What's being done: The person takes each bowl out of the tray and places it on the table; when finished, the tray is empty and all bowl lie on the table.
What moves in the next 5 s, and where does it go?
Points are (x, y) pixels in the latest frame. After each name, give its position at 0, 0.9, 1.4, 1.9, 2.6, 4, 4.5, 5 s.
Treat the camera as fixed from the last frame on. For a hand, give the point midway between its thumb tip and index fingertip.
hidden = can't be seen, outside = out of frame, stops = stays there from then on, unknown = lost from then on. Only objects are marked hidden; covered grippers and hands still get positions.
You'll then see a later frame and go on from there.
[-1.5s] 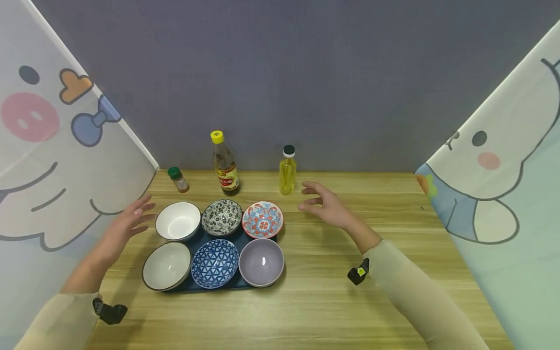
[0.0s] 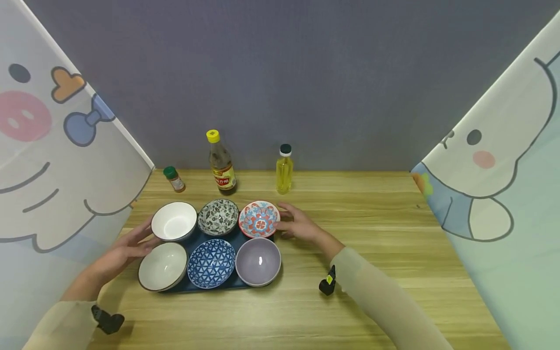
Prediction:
orange and blue patterned bowl: (259, 220) (260, 219) (261, 219) (265, 212) (274, 207) (330, 202) (362, 203) (390, 206)
black and white floral bowl: (218, 218) (218, 218) (220, 217) (224, 217) (230, 217) (241, 217) (246, 216) (247, 217)
white bowl with dark rim: (174, 222) (175, 220) (176, 223) (181, 225) (188, 224) (199, 223) (205, 223) (205, 223)
left hand: (146, 234) (143, 237) (143, 240) (150, 241) (155, 236) (171, 231) (179, 231) (161, 230)
right hand: (273, 217) (273, 216) (276, 215) (280, 208) (288, 205) (348, 202) (382, 205) (413, 209)

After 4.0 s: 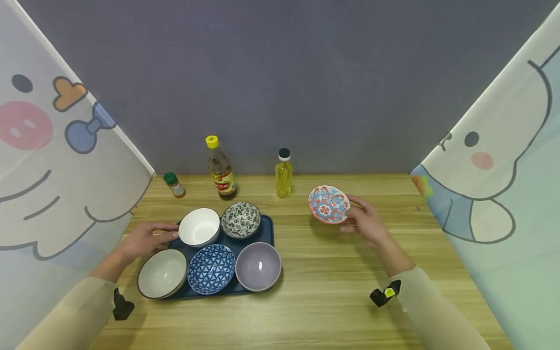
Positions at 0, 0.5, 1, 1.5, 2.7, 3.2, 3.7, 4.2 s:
orange and blue patterned bowl: (329, 205) (360, 206) (388, 208) (402, 211) stops
left hand: (172, 236) (179, 235) (162, 235) (163, 243) stops
right hand: (348, 205) (381, 207) (412, 211) (427, 216) (429, 223) (433, 217) (380, 192) (305, 199)

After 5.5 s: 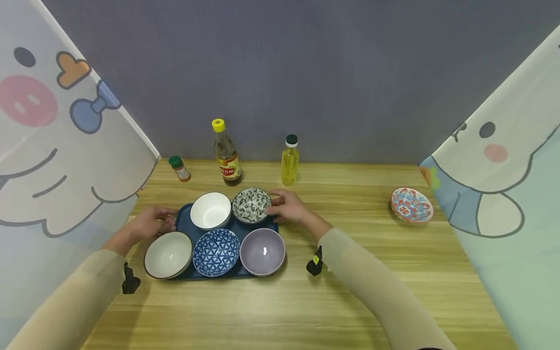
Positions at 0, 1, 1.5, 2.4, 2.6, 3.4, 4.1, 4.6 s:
black and white floral bowl: (252, 206) (252, 207) (252, 205) (256, 198) (262, 195) (304, 183) (342, 190) (357, 198)
right hand: (265, 203) (263, 204) (263, 201) (270, 193) (277, 189) (323, 178) (365, 190) (381, 201)

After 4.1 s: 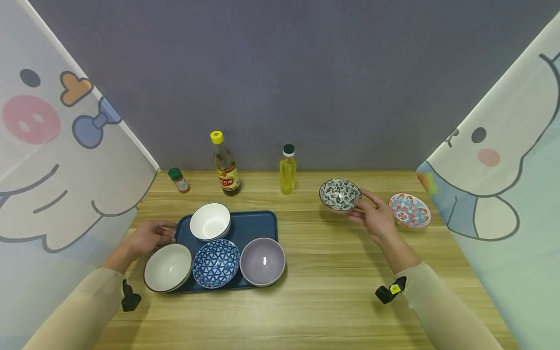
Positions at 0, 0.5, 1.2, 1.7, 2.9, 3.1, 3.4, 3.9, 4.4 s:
black and white floral bowl: (339, 195) (354, 203) (361, 209) stops
right hand: (362, 195) (378, 206) (383, 213) (379, 216) (387, 213) (377, 205) (335, 197) (272, 199) (239, 206)

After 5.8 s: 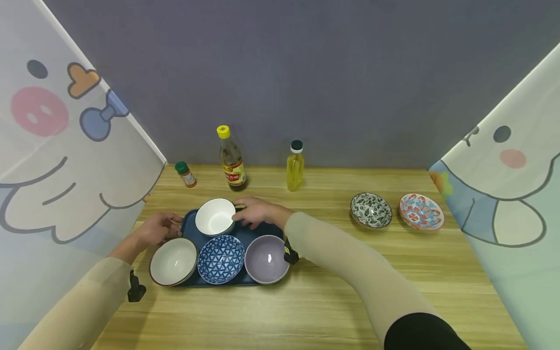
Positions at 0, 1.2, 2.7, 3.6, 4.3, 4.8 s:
white bowl with dark rim: (215, 218) (212, 220) (228, 204) (287, 195) (313, 206) (317, 209)
right hand: (228, 213) (225, 214) (241, 195) (303, 190) (331, 206) (336, 209)

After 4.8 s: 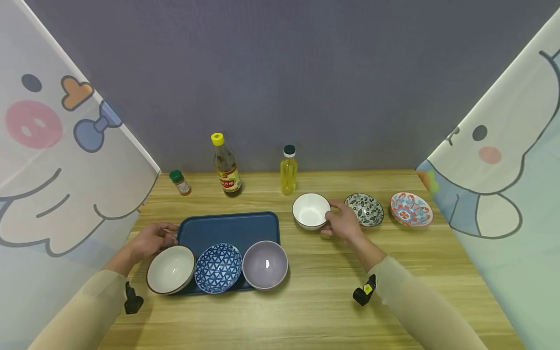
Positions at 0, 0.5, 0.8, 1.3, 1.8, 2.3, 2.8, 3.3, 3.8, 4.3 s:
right hand: (330, 210) (331, 211) (331, 212) (332, 211) (321, 216) (293, 241) (280, 254) (278, 260) stops

